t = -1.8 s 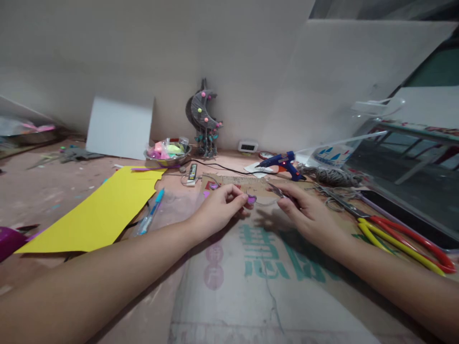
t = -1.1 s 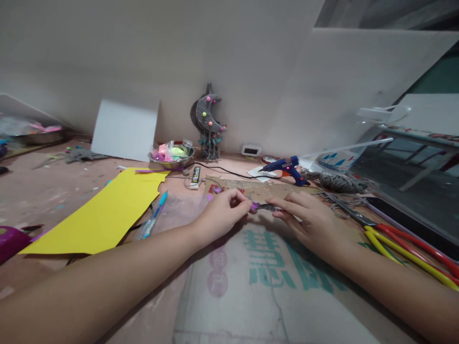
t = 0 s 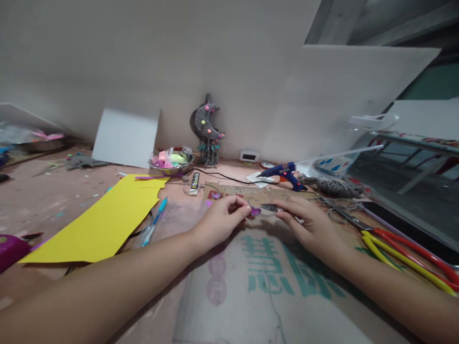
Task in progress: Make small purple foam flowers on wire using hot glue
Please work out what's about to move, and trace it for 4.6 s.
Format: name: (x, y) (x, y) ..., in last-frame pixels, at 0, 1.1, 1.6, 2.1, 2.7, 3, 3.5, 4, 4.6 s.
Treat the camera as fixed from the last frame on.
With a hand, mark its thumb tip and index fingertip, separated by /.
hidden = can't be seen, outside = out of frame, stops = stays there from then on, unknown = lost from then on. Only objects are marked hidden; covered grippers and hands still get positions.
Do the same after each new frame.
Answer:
small purple foam cutout: (255, 211) (256, 217) (256, 219) (256, 219) (255, 218) (256, 218) (256, 218) (260, 217) (261, 222)
small metal thread snips: (273, 208) (272, 216) (272, 217) (271, 217) (271, 216) (271, 217) (271, 216) (275, 218) (272, 222)
left hand: (253, 207)/(250, 212) (251, 218)/(251, 221) (251, 218)/(252, 222) (252, 219)/(252, 222) (252, 218)/(251, 221) (251, 219)/(252, 222) (252, 218)/(252, 221) (256, 216)/(254, 220) (259, 219)/(260, 224)
right hand: (278, 211)/(269, 205) (276, 217)/(267, 212) (276, 218)/(266, 214) (275, 218)/(266, 214) (276, 218)/(268, 213) (277, 218)/(267, 214) (277, 216)/(268, 213) (266, 219)/(264, 224) (264, 225)/(261, 228)

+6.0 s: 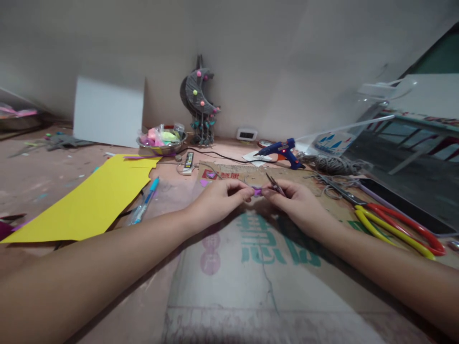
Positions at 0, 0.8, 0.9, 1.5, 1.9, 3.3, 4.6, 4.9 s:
small metal thread snips: (275, 185) (276, 187) (275, 186) (267, 191) (266, 190) (265, 191) (280, 190) (277, 190)
left hand: (254, 192)/(253, 201) (252, 192)/(249, 200) (252, 190)/(248, 197) (248, 188)/(243, 196) (249, 190)/(244, 196) (249, 189)/(244, 196) (254, 191)/(251, 198) (255, 195)/(253, 203)
right hand: (261, 191)/(262, 198) (260, 190)/(263, 199) (264, 189)/(263, 193) (273, 196)/(266, 188) (272, 195)/(265, 190) (272, 196)/(265, 190) (260, 193)/(260, 198) (260, 192)/(262, 200)

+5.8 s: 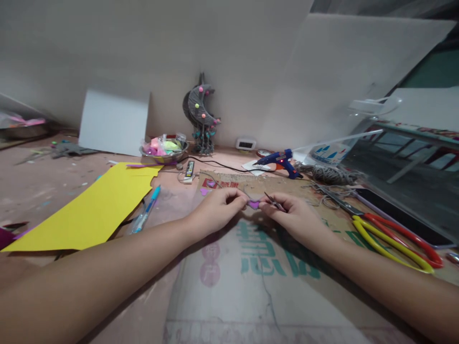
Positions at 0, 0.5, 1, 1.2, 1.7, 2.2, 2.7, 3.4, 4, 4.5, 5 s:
small metal thread snips: (275, 203) (273, 206) (265, 198) (267, 197) (269, 202) (271, 199) stops
right hand: (259, 204)/(262, 212) (258, 206)/(257, 211) (272, 201)/(260, 195) (272, 199)/(262, 194) (258, 202)/(259, 212) (258, 201)/(262, 210) (257, 200)/(260, 209) (258, 199)/(260, 209) (256, 201)/(258, 209) (254, 204)/(257, 210) (257, 200)/(261, 210)

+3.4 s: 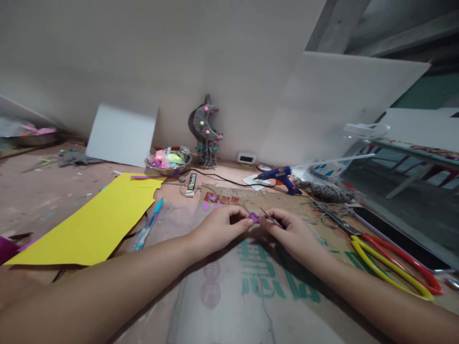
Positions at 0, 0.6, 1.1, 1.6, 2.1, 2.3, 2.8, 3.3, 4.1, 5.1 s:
left hand: (253, 221)/(252, 226) (253, 219)/(252, 226) (253, 218)/(250, 227) (251, 219)/(249, 227) (253, 221)/(251, 229) (253, 218)/(250, 226) (244, 204)/(241, 219) (251, 219)/(252, 215) (255, 223)/(252, 223) (246, 225)/(247, 224)
right hand: (258, 218)/(260, 227) (257, 220)/(258, 226) (255, 223)/(257, 227) (258, 219)/(261, 228) (258, 218)/(260, 227) (259, 219)/(260, 225) (260, 216)/(265, 224) (259, 219)/(261, 224) (258, 220)/(261, 228) (271, 225)/(262, 216)

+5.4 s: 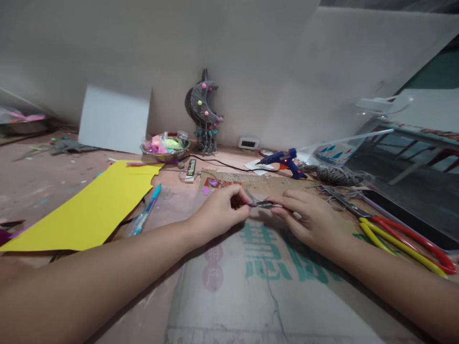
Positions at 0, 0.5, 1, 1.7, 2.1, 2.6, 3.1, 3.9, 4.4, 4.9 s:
small metal thread snips: (267, 204) (267, 206) (266, 206) (266, 207) (266, 207) (280, 197) (277, 200) (268, 201) stops
left hand: (247, 208)/(250, 207) (246, 209)/(250, 209) (246, 210)/(250, 209) (246, 210)/(249, 210) (246, 209)/(249, 210) (255, 201)/(253, 207) (256, 202)/(255, 210) (255, 203)/(253, 210) (255, 206)/(255, 214) (256, 207)/(256, 213)
right hand: (276, 208)/(266, 201) (275, 210)/(265, 202) (276, 210)/(266, 202) (275, 211)/(265, 203) (275, 211)/(265, 203) (270, 200)/(266, 202) (265, 202)/(265, 211) (277, 206)/(266, 196) (276, 208)/(265, 198) (277, 209)/(266, 200)

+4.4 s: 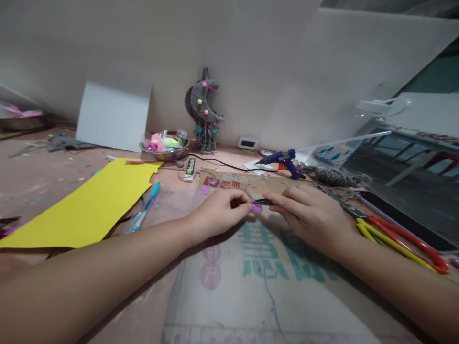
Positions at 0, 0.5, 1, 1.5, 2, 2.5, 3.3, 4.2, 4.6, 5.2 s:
small metal thread snips: (267, 202) (268, 203) (267, 203) (267, 204) (268, 202) (267, 204) (276, 204) (277, 205) (275, 194) (272, 207)
right hand: (274, 208)/(264, 197) (275, 209)/(265, 200) (276, 208)/(265, 198) (275, 209)/(265, 200) (278, 207)/(266, 197) (274, 208)/(264, 199) (266, 205)/(263, 213) (265, 205)/(266, 215) (271, 200)/(265, 195) (260, 210)/(259, 216)

